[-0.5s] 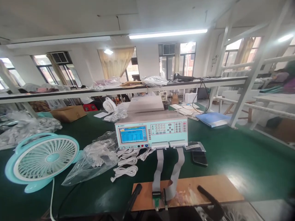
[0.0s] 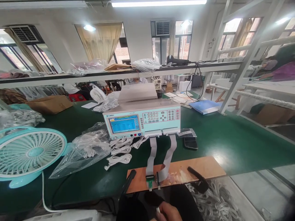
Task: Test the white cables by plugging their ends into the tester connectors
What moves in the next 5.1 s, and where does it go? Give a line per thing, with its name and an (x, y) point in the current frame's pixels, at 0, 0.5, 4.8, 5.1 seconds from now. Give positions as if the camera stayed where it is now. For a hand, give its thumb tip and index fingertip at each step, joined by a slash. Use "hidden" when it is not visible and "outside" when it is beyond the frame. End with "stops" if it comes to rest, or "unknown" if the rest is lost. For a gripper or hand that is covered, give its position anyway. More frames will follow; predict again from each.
coiled white cable: hidden (161, 215) (154, 205) (156, 209)

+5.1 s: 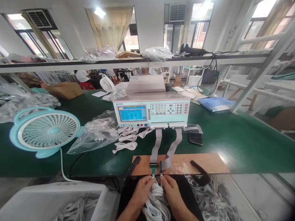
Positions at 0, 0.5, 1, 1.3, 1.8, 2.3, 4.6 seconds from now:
coiled white cable: (152, 211) outside (162, 216) (164, 208) (163, 198) (161, 194) (199, 210)
coiled white cable: hidden hidden hidden hidden (144, 214) (146, 211) outside
left hand: (157, 178)/(154, 188) (164, 215)/(162, 211) (160, 209)/(161, 210) (163, 196)/(163, 203) (157, 198)/(159, 190) (155, 185)/(156, 196) (154, 191)/(158, 196)
right hand: (160, 176)/(159, 184) (201, 204)/(199, 199) (170, 209)/(170, 212) (165, 184)/(162, 188) (163, 179)/(159, 183) (160, 175)/(158, 185) (193, 196)/(197, 203)

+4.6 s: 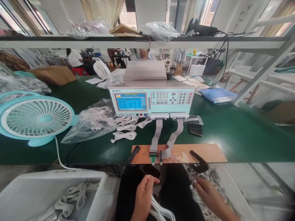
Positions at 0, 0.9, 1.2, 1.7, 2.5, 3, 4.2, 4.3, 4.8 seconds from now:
coiled white cable: (160, 211) (168, 207) (169, 206) (165, 184) (161, 181) (160, 180) hidden hidden (155, 179)
left hand: (154, 178)/(158, 183) (163, 198)/(162, 203) (165, 193)/(163, 186) (159, 175)/(158, 177) (157, 172)/(158, 181) (154, 167)/(155, 177) (80, 192)/(87, 181) (83, 193)/(93, 183) unknown
right hand: (191, 182)/(194, 188) (171, 200)/(168, 193) (166, 193)/(164, 195) (167, 172)/(166, 175) (159, 167)/(161, 175) (159, 165)/(158, 172) unknown

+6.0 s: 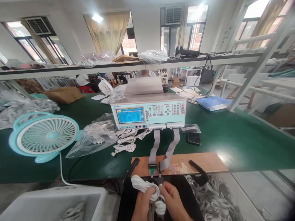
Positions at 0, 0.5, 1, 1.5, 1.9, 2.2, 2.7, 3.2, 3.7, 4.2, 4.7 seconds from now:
coiled white cable: (160, 207) (189, 211) hidden hidden hidden hidden hidden hidden hidden hidden hidden
coiled white cable: (144, 186) (152, 219) outside outside (163, 220) (160, 197) (162, 197) (159, 195) (157, 193) stops
left hand: (157, 186)/(157, 187) outside/(185, 215) outside/(170, 220) outside (163, 212)/(163, 217) (159, 188)/(158, 192) (156, 192)/(158, 188) (154, 180)/(155, 190) (153, 178)/(156, 184) (152, 177)/(156, 182) unknown
right hand: (159, 185)/(163, 195) (193, 211)/(191, 198) (191, 215)/outside outside (167, 209)/(166, 213) (163, 183)/(162, 187) (159, 180)/(161, 186) (158, 177)/(158, 182) (157, 178)/(156, 180) stops

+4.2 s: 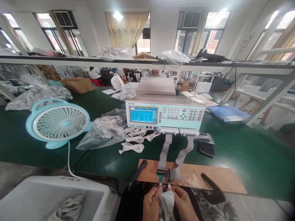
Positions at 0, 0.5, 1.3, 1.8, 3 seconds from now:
right hand: (169, 189)/(167, 191) (168, 189)/(166, 190) (169, 189)/(167, 192) (168, 191)/(169, 198) (173, 194)/(171, 201)

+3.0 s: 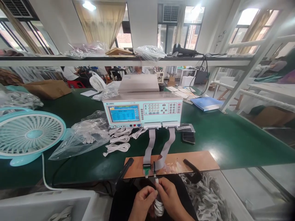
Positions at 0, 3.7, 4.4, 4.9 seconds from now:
coiled white cable: (158, 207) (146, 195) hidden hidden
coiled white cable: hidden outside (150, 203) (159, 211)
left hand: (157, 191)/(156, 198) (143, 179)/(148, 186) (143, 207)/(139, 210) unknown
right hand: (157, 183)/(156, 190) (153, 179)/(152, 186) (186, 208)/(187, 210) (163, 207)/(163, 211)

